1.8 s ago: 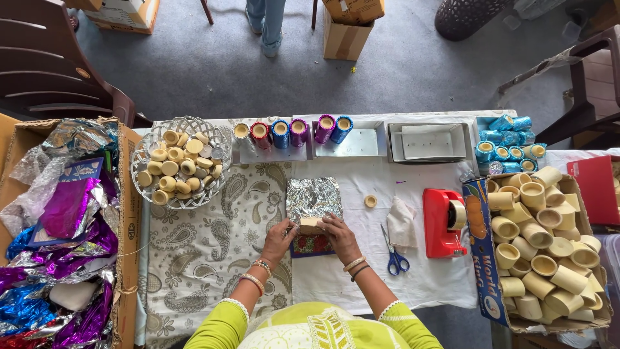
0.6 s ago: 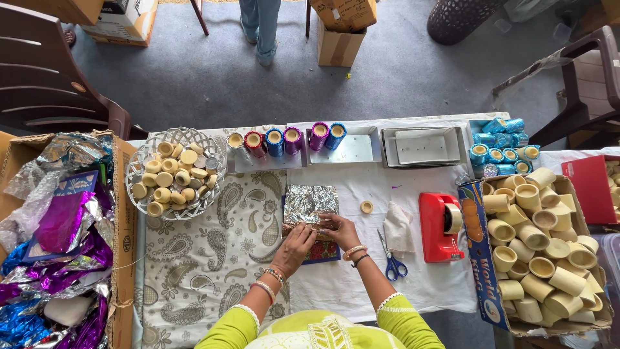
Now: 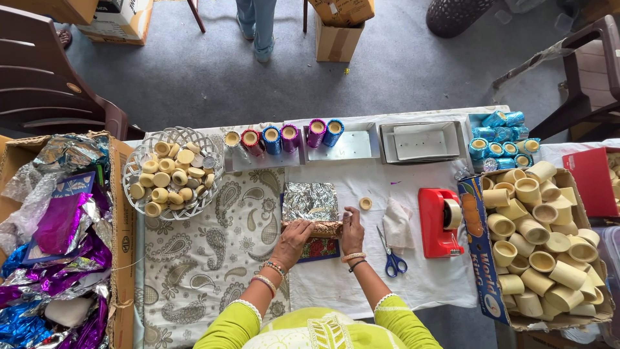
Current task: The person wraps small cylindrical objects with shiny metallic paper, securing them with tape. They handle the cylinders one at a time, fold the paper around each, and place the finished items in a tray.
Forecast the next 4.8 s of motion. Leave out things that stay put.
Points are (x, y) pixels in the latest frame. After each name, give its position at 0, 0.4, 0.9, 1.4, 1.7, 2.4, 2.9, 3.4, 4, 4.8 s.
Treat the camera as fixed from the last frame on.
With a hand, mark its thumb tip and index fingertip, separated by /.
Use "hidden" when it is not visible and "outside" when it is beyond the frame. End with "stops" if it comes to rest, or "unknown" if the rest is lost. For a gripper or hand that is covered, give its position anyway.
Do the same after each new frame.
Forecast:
strip of clear tape: hidden hidden hidden hidden hidden (452, 247) (449, 250) (426, 265) (318, 223) hidden
right hand: (344, 214)/(343, 210) (331, 214)/(337, 209) (356, 220)/(360, 218) (473, 255)/(473, 251) (451, 235)/(455, 236) (455, 246)/(460, 245) (455, 251)/(458, 252) (429, 259)/(430, 257) (324, 218)/(325, 218) (319, 218)/(319, 215)

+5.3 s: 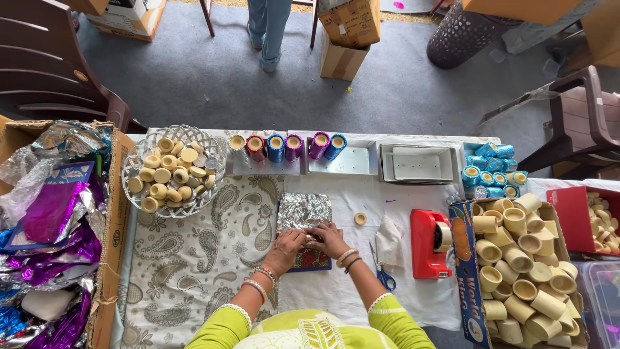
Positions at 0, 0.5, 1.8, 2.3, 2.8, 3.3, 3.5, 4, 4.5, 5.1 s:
silver and copper metallic foil sheet: (304, 218) (306, 219) (309, 226) (309, 225) (308, 226) (303, 227) (307, 225) (308, 226) (311, 232) (312, 241)
left hand: (297, 245)/(305, 236) (295, 242)/(305, 233) (281, 209)/(284, 208) (287, 211)/(284, 202) (285, 211)/(284, 201) (283, 211)/(293, 206) (283, 214)/(289, 207) (286, 210)/(286, 201) (284, 218)/(286, 215) (294, 257)/(294, 229)
right hand: (309, 244)/(307, 230) (316, 212)/(317, 192) (332, 214)/(329, 211) (326, 212)/(325, 204) (323, 212)/(319, 206) (305, 214)/(304, 209) (316, 212)/(314, 208) (321, 216)/(323, 207) (330, 222)/(330, 216) (334, 235)/(330, 230)

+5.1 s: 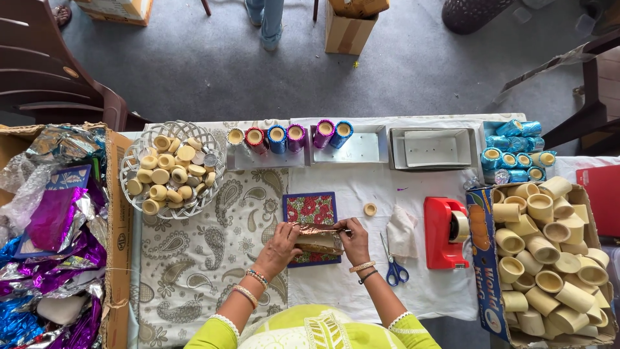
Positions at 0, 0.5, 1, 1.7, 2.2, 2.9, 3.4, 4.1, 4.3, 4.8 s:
silver and copper metallic foil sheet: (318, 238) (317, 237) (316, 234) (313, 229) (313, 226) (315, 222) stops
left hand: (300, 255)/(299, 227) (292, 230)/(300, 218) (298, 233)/(303, 228) (294, 243)/(300, 234) (293, 241)/(299, 231) (290, 241)/(302, 229) (285, 215)/(280, 207) (301, 242)/(308, 223) (300, 237)/(308, 221) (302, 236)/(313, 221)
right hand: (341, 231)/(336, 226) (340, 234)/(333, 228) (330, 243)/(327, 229) (333, 235)/(327, 228) (336, 237)/(326, 226) (335, 238)/(314, 223) (336, 239)/(316, 223) (334, 239)/(316, 221) (340, 239)/(324, 220) (337, 238)/(329, 218)

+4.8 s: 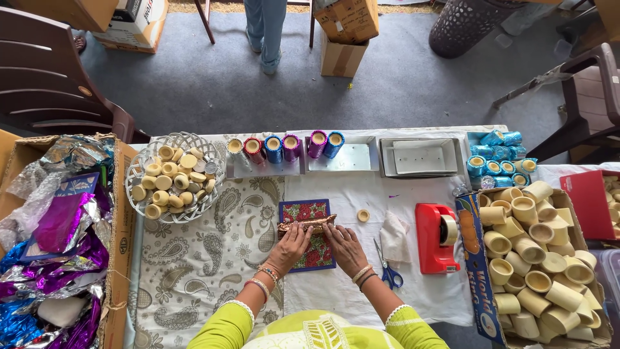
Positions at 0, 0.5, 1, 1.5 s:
right hand: (334, 242)/(326, 222) (327, 247)/(329, 219) (436, 257)/(441, 253) (455, 264)/(458, 265)

